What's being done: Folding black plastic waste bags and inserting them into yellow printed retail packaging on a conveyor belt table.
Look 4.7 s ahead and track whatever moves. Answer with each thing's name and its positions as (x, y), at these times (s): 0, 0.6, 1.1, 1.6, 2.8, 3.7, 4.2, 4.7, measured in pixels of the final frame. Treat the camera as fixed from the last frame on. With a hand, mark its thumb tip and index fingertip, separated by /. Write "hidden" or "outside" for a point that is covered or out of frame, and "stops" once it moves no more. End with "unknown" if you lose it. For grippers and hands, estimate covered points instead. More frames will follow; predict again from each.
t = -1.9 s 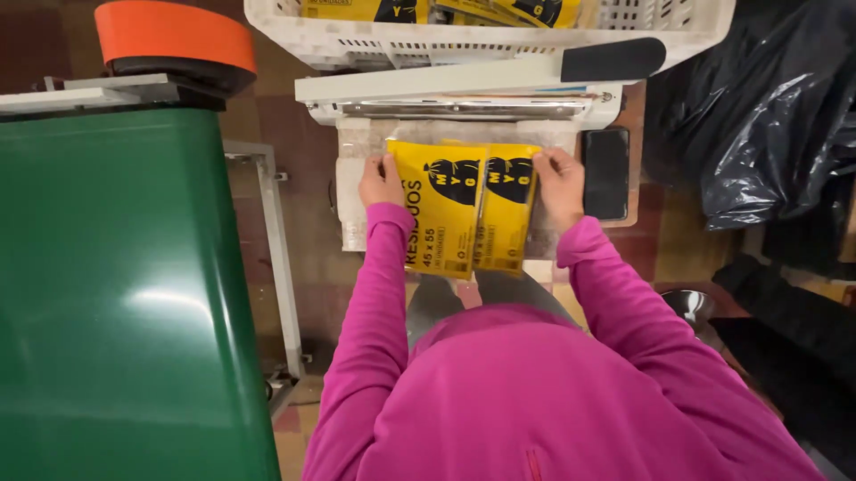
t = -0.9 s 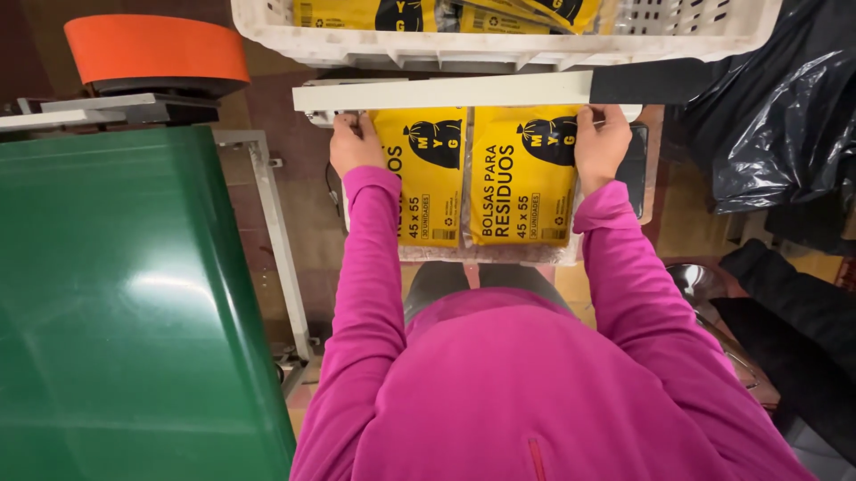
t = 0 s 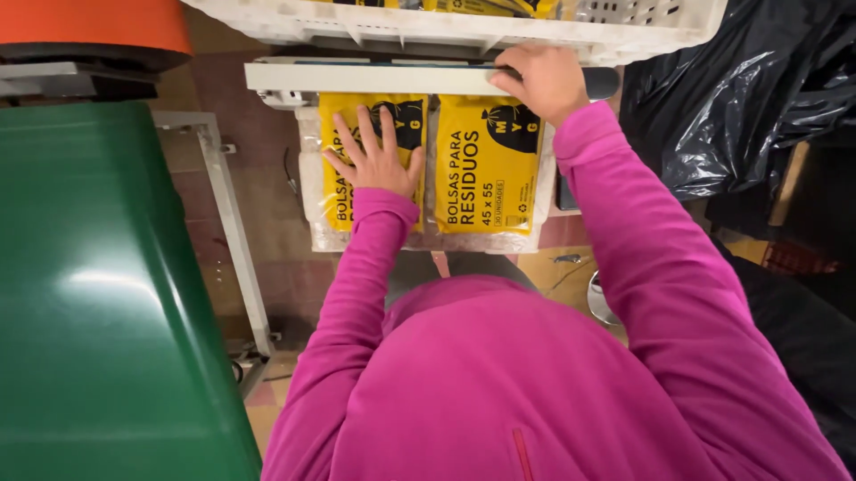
filled yellow waste bag pack: (374, 163) (374, 160) (373, 160) (372, 157) (372, 157) (373, 161) (378, 158) (392, 171)
filled yellow waste bag pack: (487, 166) (487, 166) (487, 166) (487, 166) (487, 166) (487, 166) (487, 160) (544, 194)
white heat sealer arm with black handle: (435, 79) (426, 81) (427, 81) (424, 80) (423, 80) (426, 78) (464, 62) (464, 62)
left hand: (419, 150)/(382, 109) (418, 154)/(363, 119) (418, 153)/(361, 120) (418, 153)/(361, 121) (417, 153)/(359, 120) (398, 172)/(342, 137) (359, 143)/(326, 130) (356, 161)/(348, 163)
right hand: (491, 79)/(501, 66) (493, 81)/(501, 71) (494, 81)/(497, 70) (494, 82)/(496, 70) (493, 79)/(494, 67) (488, 78)/(499, 64) (510, 135)/(531, 126) (553, 190)/(562, 165)

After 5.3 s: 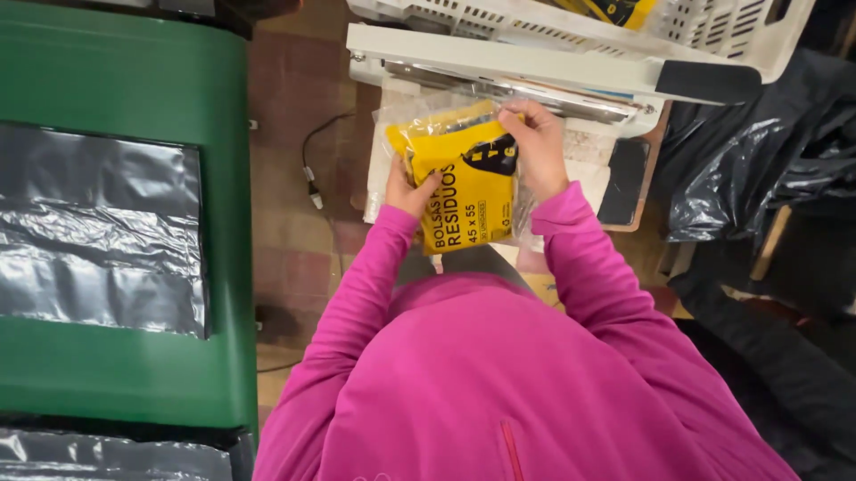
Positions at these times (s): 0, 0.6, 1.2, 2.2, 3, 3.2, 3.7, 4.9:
filled yellow waste bag pack: (435, 134) (482, 69) hidden hidden hidden hidden hidden hidden
filled yellow waste bag pack: (468, 190) (481, 146) hidden hidden hidden hidden hidden hidden
black plastic waste bag bundle: (118, 457) (118, 457) (118, 457) outside (90, 408) (107, 396) (100, 428) (110, 428)
left hand: (438, 175)/(419, 146) (457, 158)/(432, 97) (288, 413)/(235, 440) outside outside outside (111, 464)/(110, 469) (187, 474)/(161, 480)
right hand: (506, 115)/(506, 110) (524, 132)/(528, 73) outside (139, 358)/(128, 349) outside outside outside (107, 436)/(57, 435)

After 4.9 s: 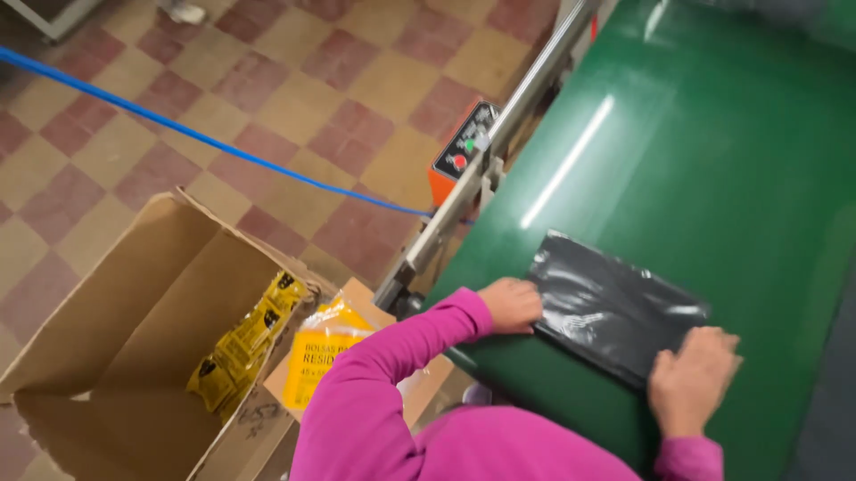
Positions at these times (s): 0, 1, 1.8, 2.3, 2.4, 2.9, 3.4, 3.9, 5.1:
black plastic waste bag bundle: (615, 310) (625, 351) (603, 335) stops
black plastic waste bag bundle: (832, 394) outside outside (792, 393) (784, 393) (815, 439) (840, 443) (847, 465) (805, 441)
left hand: (531, 331)/(536, 307) (643, 350)/(642, 314) outside (774, 349)/(768, 344) (761, 347)/(756, 344) (765, 344)/(750, 342) outside/(833, 445) outside (474, 429)/(466, 427)
right hand: (648, 348)/(681, 327) outside outside unknown

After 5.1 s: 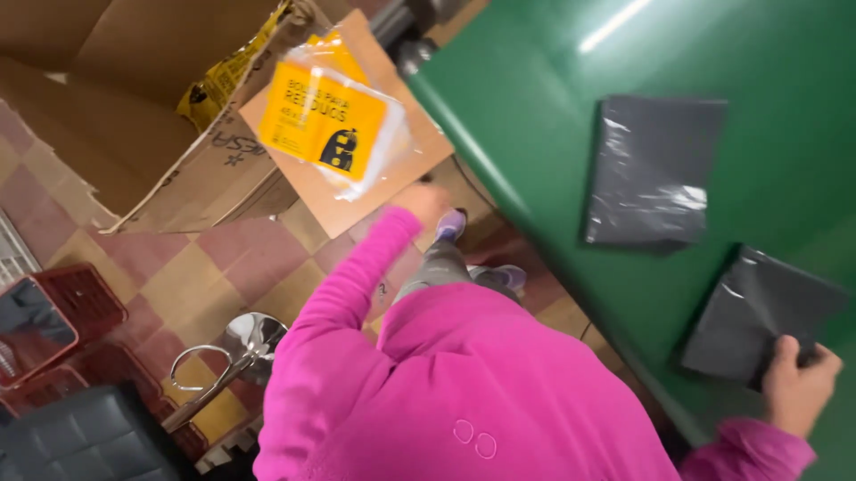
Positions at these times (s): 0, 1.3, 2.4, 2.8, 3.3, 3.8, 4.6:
black plastic waste bag bundle: (655, 171) (655, 171) (655, 171) (655, 171) (636, 159) (629, 181) (657, 216)
black plastic waste bag bundle: (760, 318) (715, 403) (680, 331) (642, 353) hidden hidden hidden
yellow printed packaging sleeve: (325, 123) (783, 217) (787, 245) (701, 300) (770, 290) stops
yellow printed packaging sleeve: hidden (348, 119) (348, 119) (348, 119) (348, 119) (348, 119) (364, 130)
left hand: (455, 214)/(448, 210) (745, 290)/(749, 285) (691, 273)/(698, 254) (624, 294)/(627, 287) (681, 119)/(690, 78) (599, 137)/(594, 122) (347, 127)/(347, 127)
right hand: (786, 341)/(802, 346) (739, 434)/(750, 416) (760, 338)/(753, 334) (701, 380)/(691, 393) (758, 375)/(764, 380) (678, 163)/(694, 175) (659, 213)/(681, 219)

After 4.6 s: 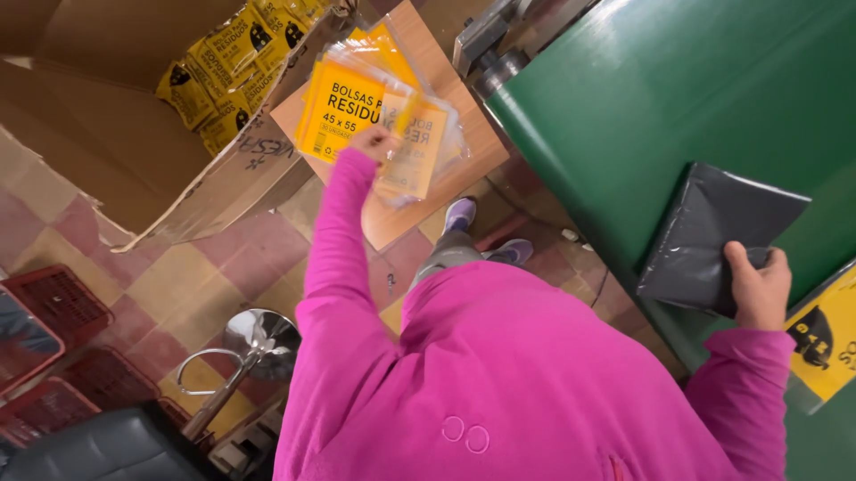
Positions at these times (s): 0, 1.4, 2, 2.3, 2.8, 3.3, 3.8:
black plastic waste bag bundle: (718, 240) (711, 235) (702, 309) (693, 325) (714, 305) (719, 302) (657, 264)
yellow printed packaging sleeve: (412, 144) (366, 120) (734, 121) (764, 166) (764, 156) (764, 152) (819, 158)
left hand: (393, 140)/(391, 139) (406, 152)/(396, 145) (702, 188)/(699, 180) (713, 230)/(725, 210) (719, 230)/(727, 213) (726, 224)/(731, 214) (754, 234)/(770, 229)
right hand: (730, 244)/(748, 248) (730, 248)/(743, 253) (755, 326)/(766, 308) (755, 354)/(764, 334) (770, 340)/(782, 327) (777, 334)/(787, 321) (716, 274)/(732, 264)

